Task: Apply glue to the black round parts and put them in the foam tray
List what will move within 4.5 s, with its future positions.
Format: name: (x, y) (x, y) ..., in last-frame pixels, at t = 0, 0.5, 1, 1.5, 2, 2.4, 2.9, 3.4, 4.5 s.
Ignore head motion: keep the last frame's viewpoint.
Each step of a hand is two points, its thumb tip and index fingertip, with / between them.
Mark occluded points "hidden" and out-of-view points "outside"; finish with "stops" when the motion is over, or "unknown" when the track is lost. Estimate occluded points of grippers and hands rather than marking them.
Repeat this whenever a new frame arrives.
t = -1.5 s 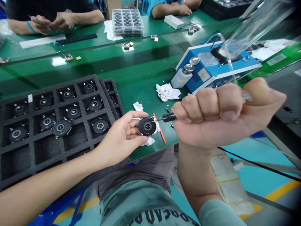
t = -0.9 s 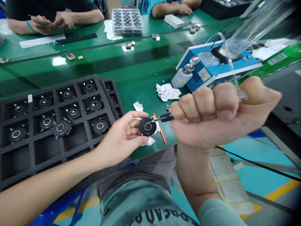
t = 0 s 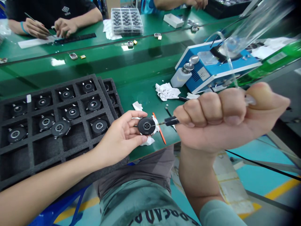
black round watch case: (146, 126) (147, 127) (148, 127) (149, 127) (148, 126) (148, 121) (150, 122) (157, 119) (160, 120)
glue syringe: (204, 112) (203, 110) (199, 109) (196, 112) (199, 82) (162, 102) (166, 109) stops
thin black cable with metal tip: hidden hidden hidden hidden (198, 126) (198, 126) (207, 123) (221, 123) (201, 118)
left hand: (151, 140)/(148, 119) (152, 141)/(149, 119) (154, 141)/(150, 119) (155, 141)/(151, 120) (156, 139)/(148, 118) (159, 134)/(146, 112) (158, 135)/(147, 113) (167, 132)/(155, 110) (169, 132)/(160, 113)
right hand: (258, 77)/(232, 120) (256, 78)/(230, 118) (253, 77)/(225, 118) (239, 80)/(219, 120) (228, 62)/(211, 75) (161, 106)/(154, 98) (221, 106)/(221, 105) (210, 125)/(207, 123) (189, 117)/(185, 117)

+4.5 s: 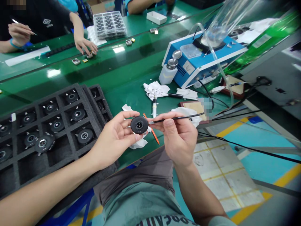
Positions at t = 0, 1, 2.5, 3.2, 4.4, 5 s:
right hand: (166, 119)/(163, 119) (165, 120)/(161, 119) (163, 122)/(159, 122) stops

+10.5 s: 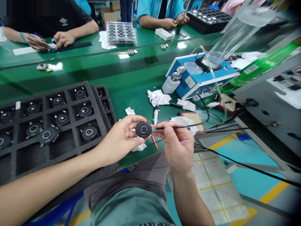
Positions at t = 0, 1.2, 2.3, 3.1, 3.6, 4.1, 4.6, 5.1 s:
thin black cable with metal tip: (183, 126) (184, 127) (193, 123) (192, 124) (192, 124) (189, 126) (184, 128) (184, 127)

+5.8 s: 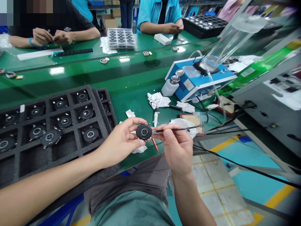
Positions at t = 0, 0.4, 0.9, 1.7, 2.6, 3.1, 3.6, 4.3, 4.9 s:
black round watch case: (144, 132) (144, 132) (144, 131) (142, 125) (140, 123) (142, 127) (144, 131) stops
glue syringe: (156, 117) (156, 117) (156, 117) (156, 117) (162, 112) (176, 94) (186, 118) (181, 121) (186, 120)
thin black cable with metal tip: (183, 129) (183, 129) (183, 129) (194, 144) (198, 136) stops
left hand: (150, 143)/(147, 125) (150, 143)/(147, 125) (150, 142)/(147, 124) (151, 136)/(142, 118) (149, 134)/(140, 116) (149, 140)/(144, 119) (149, 143)/(147, 123) stops
right hand: (165, 129)/(163, 129) (166, 130)/(163, 130) (166, 130)/(163, 129) (178, 145)/(173, 143) (167, 117)/(167, 109) (184, 87)/(173, 85) (268, 83)/(214, 131) (243, 97)/(210, 135) (250, 93)/(214, 132)

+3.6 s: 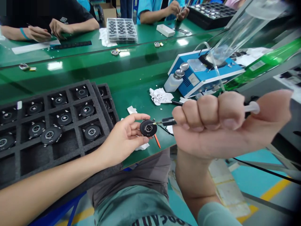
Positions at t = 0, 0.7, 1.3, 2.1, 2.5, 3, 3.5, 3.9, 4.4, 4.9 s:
black round watch case: (148, 128) (148, 129) (149, 129) (149, 128) (150, 128) (156, 129) hidden outside outside outside
black round watch case: (51, 134) (51, 134) (51, 134) (51, 134) (51, 134) (51, 134) (51, 134) (51, 134) (54, 142) (63, 138)
glue syringe: hidden (199, 119) (204, 118) (209, 122) (211, 124) hidden (137, 156) stops
left hand: (153, 141)/(151, 120) (154, 141)/(152, 121) (154, 142)/(151, 121) (154, 142)/(151, 120) (155, 141)/(150, 120) (158, 140)/(149, 118) (115, 150)/(107, 110) (2, 179)/(3, 152) outside (41, 175)/(36, 137)

